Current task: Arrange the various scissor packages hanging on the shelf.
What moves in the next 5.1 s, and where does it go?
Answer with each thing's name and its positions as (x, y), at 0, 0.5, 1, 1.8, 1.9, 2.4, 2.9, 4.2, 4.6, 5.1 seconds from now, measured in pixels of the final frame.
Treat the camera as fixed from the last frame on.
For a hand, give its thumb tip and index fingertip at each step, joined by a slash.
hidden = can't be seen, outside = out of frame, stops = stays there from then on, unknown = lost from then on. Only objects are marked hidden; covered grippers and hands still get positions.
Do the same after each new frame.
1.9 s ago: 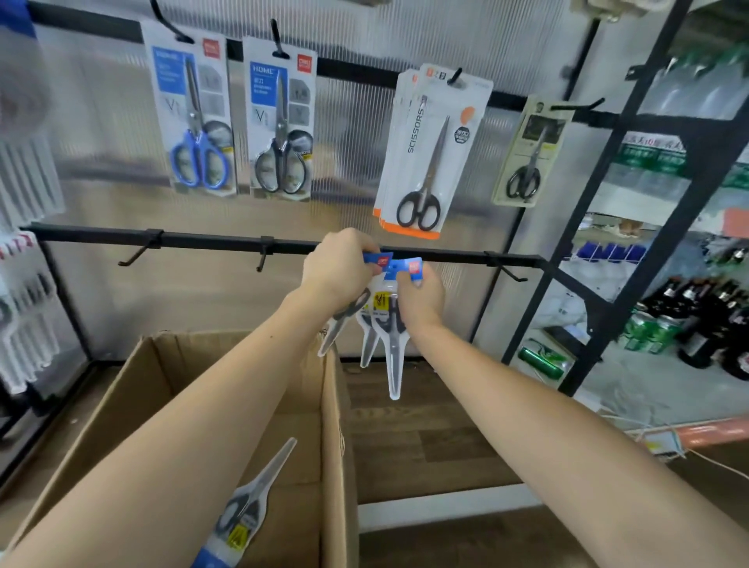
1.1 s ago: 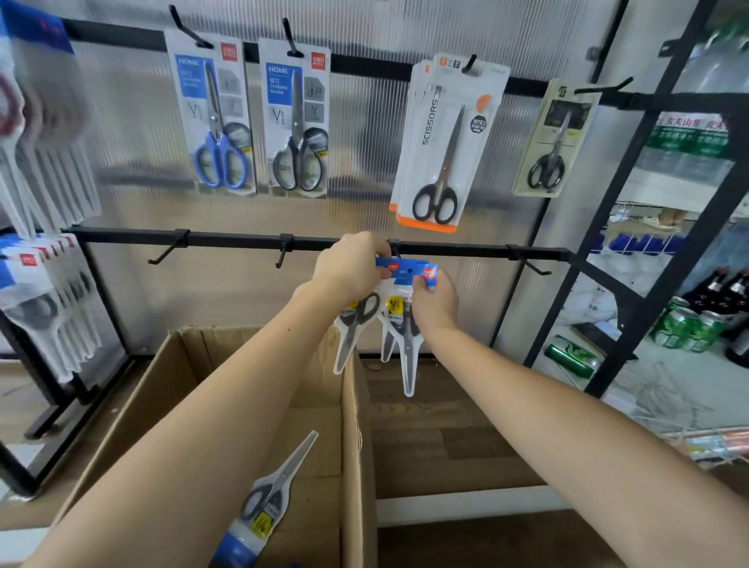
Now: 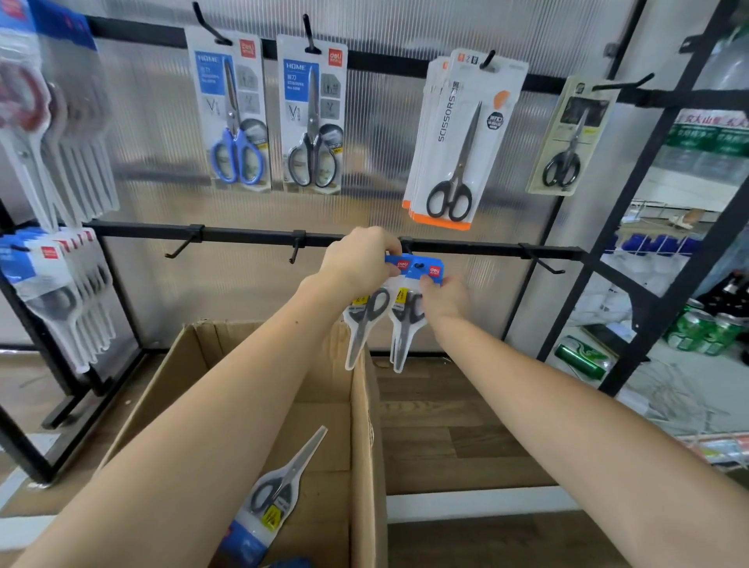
scissors pack with blue header and yellow sticker: (370, 308) (374, 307) (423, 294) (425, 314) (424, 310) (408, 304) stops
scissors pack with blue header and yellow sticker: (273, 498) (273, 498) (273, 498) (273, 498) (273, 498) (273, 498) (273, 498) (273, 498) (273, 498) (288, 524)
scissors pack with blue and white header: hidden hidden hidden hidden hidden hidden outside (287, 496) (285, 468) (300, 481)
left hand: (397, 263)/(397, 253) (397, 261)/(393, 260) (400, 275)/(394, 265) (394, 285)/(393, 272) (395, 287)/(392, 273) (395, 292)/(390, 282) (307, 375)/(314, 371) (270, 504)/(264, 500) (269, 486)/(264, 490) (272, 527)/(273, 510)
right hand: (425, 275)/(438, 281) (397, 274)/(389, 267) (459, 259)/(450, 259) (443, 276)/(438, 274) (442, 271)/(437, 270) (433, 282)/(446, 284) (335, 361)/(332, 358) (309, 482)/(317, 468) (303, 450)/(294, 427) (328, 440)/(313, 450)

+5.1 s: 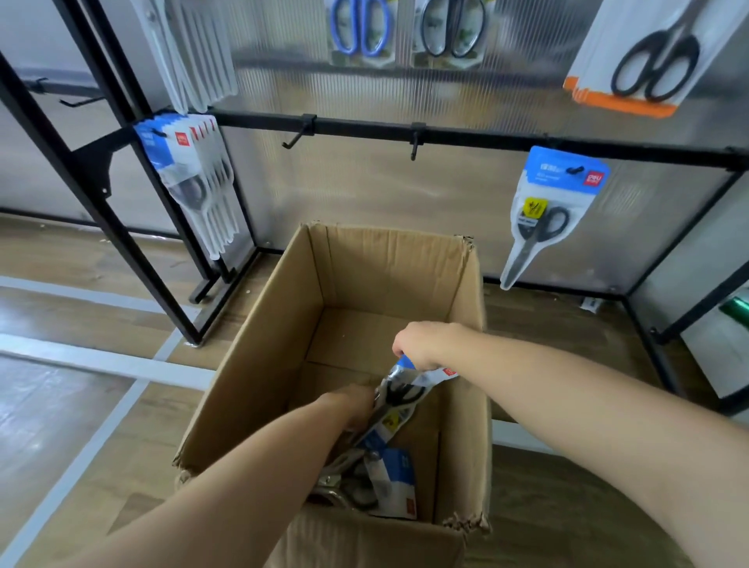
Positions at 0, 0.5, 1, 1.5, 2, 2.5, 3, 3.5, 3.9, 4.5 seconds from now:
scissors pack with blue header and yellow sticker: (389, 422) (381, 414) (343, 293) (415, 244) (496, 209) (490, 221) (345, 200) (93, 146) (18, 194) (14, 195)
scissors pack with blue and white header: (404, 388) (403, 383) (392, 305) (459, 253) (548, 215) (540, 213) (393, 204) (167, 156) (156, 206) (160, 188)
left hand: (369, 418)/(369, 404) (382, 398)/(375, 397) (362, 284)/(344, 279) (433, 194)/(425, 198) (496, 162)/(487, 159) (490, 171)/(484, 169) (352, 160)/(347, 155) (120, 86)/(112, 84) (100, 147)/(95, 142) (104, 154)/(101, 146)
right hand: (429, 355)/(412, 361) (427, 349)/(415, 344) (405, 275)/(399, 275) (474, 193)/(468, 188) (611, 165)/(620, 159) (584, 158)/(587, 155) (388, 132)/(386, 127) (176, 86)/(160, 57) (161, 151)/(169, 147) (172, 133)/(176, 136)

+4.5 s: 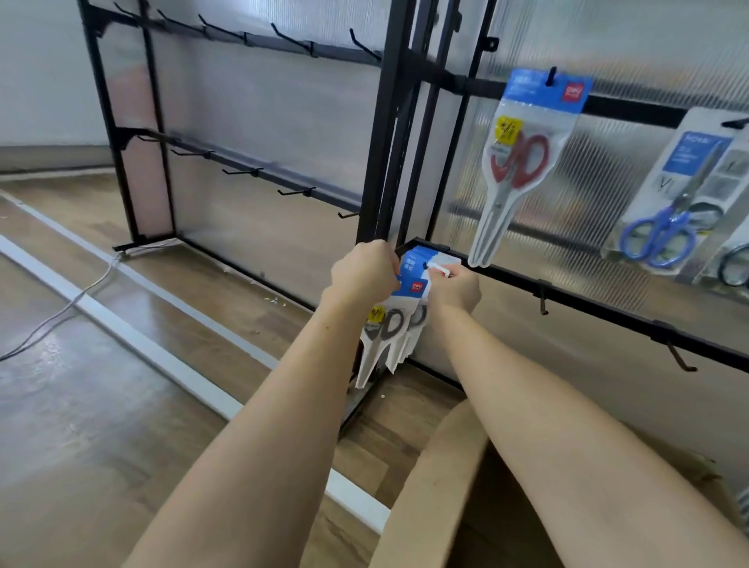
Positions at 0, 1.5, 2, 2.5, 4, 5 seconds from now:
scissors pack with blue header and yellow sticker: (387, 320) outside outside outside stops
left hand: (398, 278)/(394, 270) outside outside outside outside outside
right hand: (437, 269)/(435, 270) outside outside outside outside outside/(626, 548)

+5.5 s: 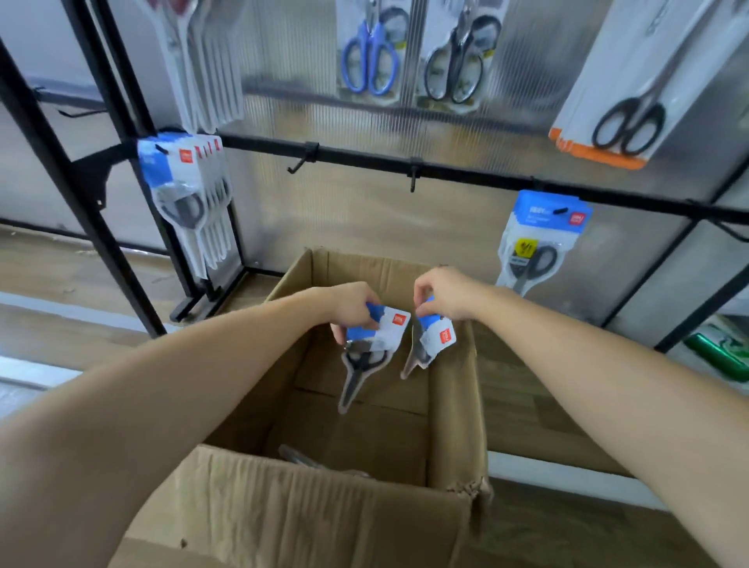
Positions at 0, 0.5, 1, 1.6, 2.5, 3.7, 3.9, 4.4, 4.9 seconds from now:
scissors pack with blue and white header: (426, 342) (462, 292) (481, 293) (318, 251) (157, 211) (152, 221) hidden hidden hidden
scissors pack with blue and white header: (367, 349) (418, 273) (427, 265) (285, 235) (119, 220) (195, 226) (187, 207) (179, 211) (173, 203)
left hand: (375, 326)/(374, 320) (430, 228)/(423, 228) (442, 209)/(437, 216) (275, 180)/(272, 175) (31, 148)/(48, 143) (115, 159)/(108, 148) (128, 163)/(117, 152) (125, 168)/(122, 160) (209, 207)/(212, 205)
right hand: (418, 313)/(419, 308) (476, 267)/(495, 255) (478, 249)/(490, 251) (333, 197)/(345, 204) (176, 157)/(183, 160) (176, 166)/(182, 178) (180, 142)/(185, 154) (180, 147)/(181, 163) (250, 241)/(248, 240)

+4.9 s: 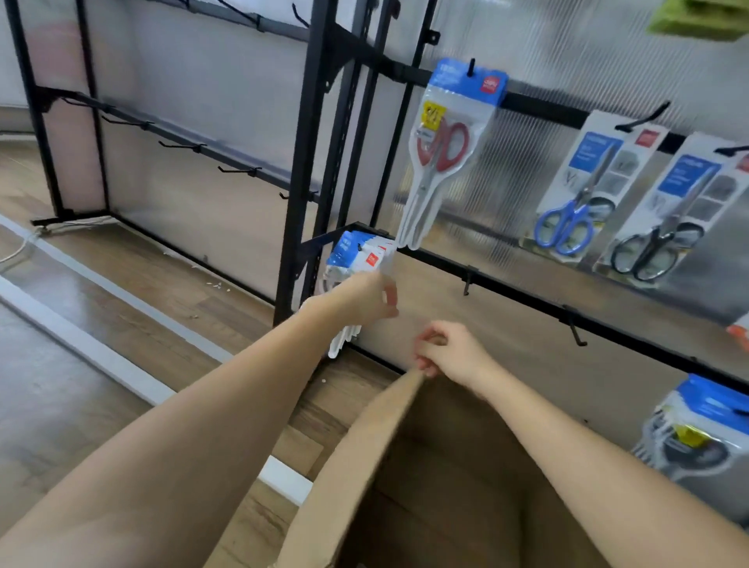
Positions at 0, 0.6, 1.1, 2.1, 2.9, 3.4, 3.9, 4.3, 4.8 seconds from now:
scissors pack with blue and white header: outside outside outside (627, 481) (610, 430) (412, 335) (353, 303) (348, 288) (355, 284)
left hand: (394, 309)/(393, 307) (426, 496)/(430, 489) (386, 567)/(389, 553) (501, 464)/(480, 463) (566, 350)/(567, 349) (399, 266)/(410, 263) (335, 294)/(344, 250) (336, 294)/(342, 252) (340, 301)/(351, 278)
right hand: (415, 347)/(415, 346) (446, 562)/(445, 553) outside (614, 454)/(614, 442) (576, 358)/(593, 354) (426, 295)/(427, 296) (379, 268)/(375, 276) (375, 260)/(374, 264) (370, 295)/(371, 295)

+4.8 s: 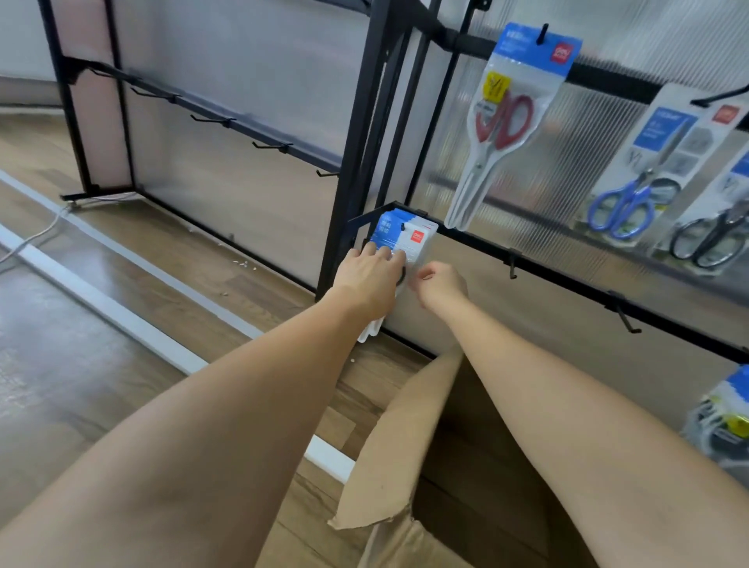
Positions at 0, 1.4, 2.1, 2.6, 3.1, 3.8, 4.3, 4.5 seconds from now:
left hand: (385, 281)/(395, 258) (546, 396)/(539, 369) (609, 419)/(581, 399) unknown
right hand: (413, 276)/(413, 276) (565, 421)/(562, 399) (650, 477)/(634, 438) unknown

